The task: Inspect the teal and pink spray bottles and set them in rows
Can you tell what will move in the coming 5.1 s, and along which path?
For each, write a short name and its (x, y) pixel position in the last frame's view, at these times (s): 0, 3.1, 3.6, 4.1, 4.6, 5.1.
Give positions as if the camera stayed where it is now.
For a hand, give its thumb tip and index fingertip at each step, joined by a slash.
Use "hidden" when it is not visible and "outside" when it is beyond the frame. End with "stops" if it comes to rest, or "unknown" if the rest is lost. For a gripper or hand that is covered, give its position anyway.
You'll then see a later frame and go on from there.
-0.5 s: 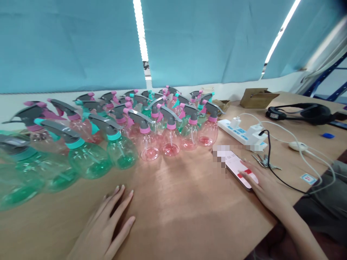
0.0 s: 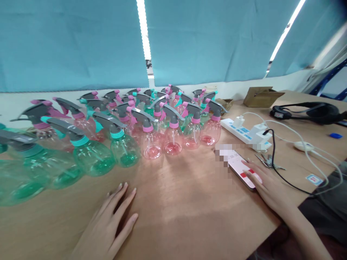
teal spray bottle with grey head: hidden outside outside outside (94, 232) (150, 200)
left hand: (131, 215)/(134, 190) outside outside outside (103, 242)/(92, 207) (161, 211)/(140, 180)
right hand: (246, 173)/(242, 161) outside/(75, 240) outside/(73, 242) (108, 258)/(102, 231) (186, 203)/(181, 188) (218, 181)/(224, 183)

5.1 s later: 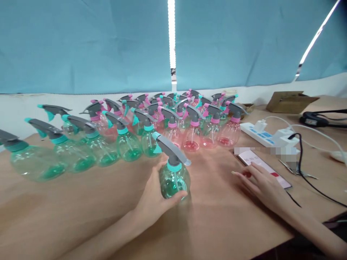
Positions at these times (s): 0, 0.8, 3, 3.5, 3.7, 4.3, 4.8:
teal spray bottle with grey head: (175, 180) (185, 176) (165, 170) (165, 169) (166, 168) (166, 170) (171, 167)
left hand: (184, 190)/(166, 163) (195, 189)/(182, 159) (166, 155)/(169, 156) (171, 159)/(183, 145) (171, 160)/(182, 147) (174, 160)/(183, 145) (180, 157)/(186, 140)
right hand: (238, 175)/(244, 180) (215, 181)/(212, 177) (181, 185)/(176, 164) unknown

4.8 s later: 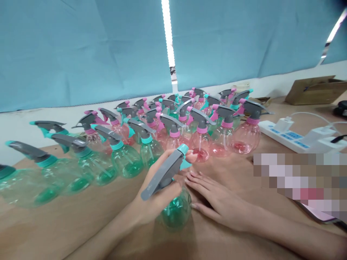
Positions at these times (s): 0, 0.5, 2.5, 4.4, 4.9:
left hand: (186, 184)/(193, 160) (187, 185)/(195, 160) (186, 180)/(186, 152) unknown

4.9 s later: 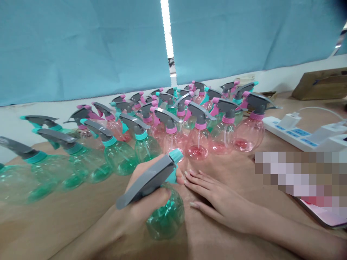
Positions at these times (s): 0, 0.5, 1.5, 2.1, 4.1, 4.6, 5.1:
left hand: (166, 189)/(177, 175) (184, 183)/(190, 159) (180, 188)/(196, 159) (181, 187)/(196, 169) unknown

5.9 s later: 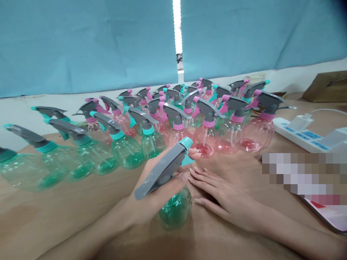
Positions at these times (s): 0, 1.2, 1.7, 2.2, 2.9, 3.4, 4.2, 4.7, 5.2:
teal spray bottle with grey head: (174, 200) hidden (178, 200) (175, 202) (137, 219) outside outside outside outside
teal spray bottle with grey head: (29, 170) (29, 170) (29, 170) (29, 170) (29, 170) (29, 170) (33, 183) (39, 181) (26, 200)
right hand: (197, 203)/(188, 179) (197, 203)/(188, 178) (197, 203)/(188, 178) (197, 202)/(186, 180) (160, 214)/(162, 210) (11, 230)/(25, 213) outside/(24, 167) outside/(26, 166) outside/(17, 182)

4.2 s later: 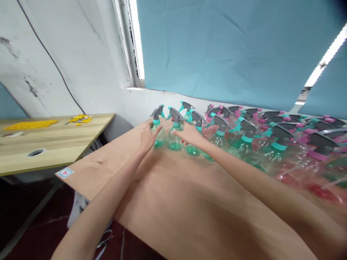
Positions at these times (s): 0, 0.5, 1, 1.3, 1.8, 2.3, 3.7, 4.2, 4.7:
teal spray bottle with grey head: (175, 136) (175, 137) (174, 144) (185, 162) (221, 187) (271, 199) (294, 192) (295, 194) (299, 195)
right hand: (173, 132)/(179, 126) (172, 133)/(177, 126) (169, 140)/(178, 133) (180, 158)/(189, 148) (215, 185)/(216, 161) (258, 207)/(257, 176) (294, 210)/(279, 185) stops

